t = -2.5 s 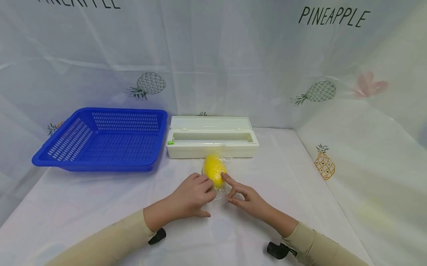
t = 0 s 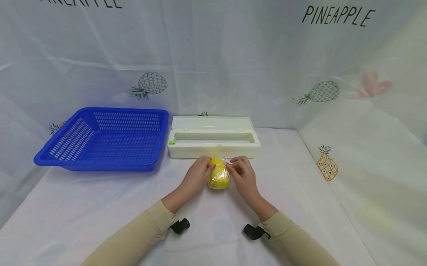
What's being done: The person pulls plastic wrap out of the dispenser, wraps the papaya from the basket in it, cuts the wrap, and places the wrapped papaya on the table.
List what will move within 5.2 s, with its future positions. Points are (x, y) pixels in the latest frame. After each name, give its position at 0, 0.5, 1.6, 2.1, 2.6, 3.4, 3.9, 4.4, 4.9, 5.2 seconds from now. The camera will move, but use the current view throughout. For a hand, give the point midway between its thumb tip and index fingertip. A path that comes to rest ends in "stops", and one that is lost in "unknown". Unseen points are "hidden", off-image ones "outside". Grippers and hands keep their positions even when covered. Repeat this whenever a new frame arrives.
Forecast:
yellow papaya in plastic wrap: (218, 174) (220, 175) (218, 175) (216, 175) (214, 174) (217, 176) (216, 174) (209, 173) stops
left hand: (213, 171) (215, 173) (219, 171) (216, 167) (214, 170) (210, 171) (207, 162) (203, 156) (207, 159) (208, 159)
right hand: (229, 170) (231, 173) (230, 174) (226, 177) (222, 177) (241, 157) (216, 167) (210, 166) (215, 166) (214, 185)

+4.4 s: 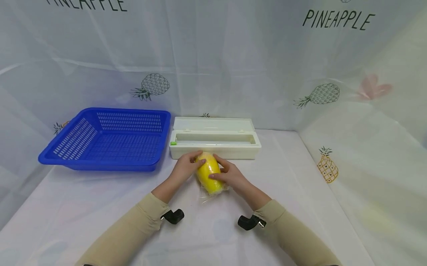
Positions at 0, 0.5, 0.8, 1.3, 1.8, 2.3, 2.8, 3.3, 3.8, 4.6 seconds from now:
right hand: (211, 166) (216, 166) (215, 185) (217, 203) (216, 215) (218, 209) (217, 210) (220, 213) (217, 201) (229, 202)

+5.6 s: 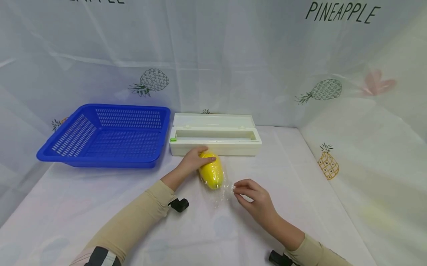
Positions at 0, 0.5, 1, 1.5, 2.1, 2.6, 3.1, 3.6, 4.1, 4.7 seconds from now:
right hand: (235, 197) (224, 201) (221, 206) (225, 201) (224, 206) (223, 205) (224, 204) (223, 203) (222, 209) (222, 202)

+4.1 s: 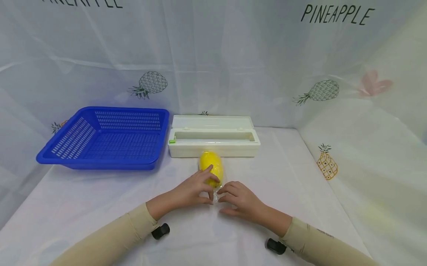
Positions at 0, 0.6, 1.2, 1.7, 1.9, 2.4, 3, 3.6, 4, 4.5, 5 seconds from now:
left hand: (212, 206) (210, 199) (211, 186) (211, 171) (211, 168) (212, 167) (213, 161) (216, 169) (215, 162) (211, 161) (210, 162)
right hand: (221, 209) (220, 202) (220, 197) (222, 176) (222, 173) (221, 175) (222, 166) stops

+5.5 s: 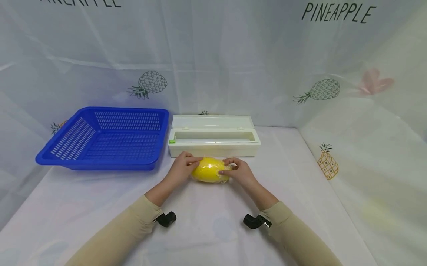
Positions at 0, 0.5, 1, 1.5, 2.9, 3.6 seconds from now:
yellow papaya in plastic wrap: (211, 170) (210, 175) (210, 180) (212, 170) (214, 161) (213, 161)
left hand: (201, 162) (199, 168) (198, 180) (197, 162) stops
right hand: (223, 170) (226, 173) (222, 177) (225, 165) (227, 161) (223, 161)

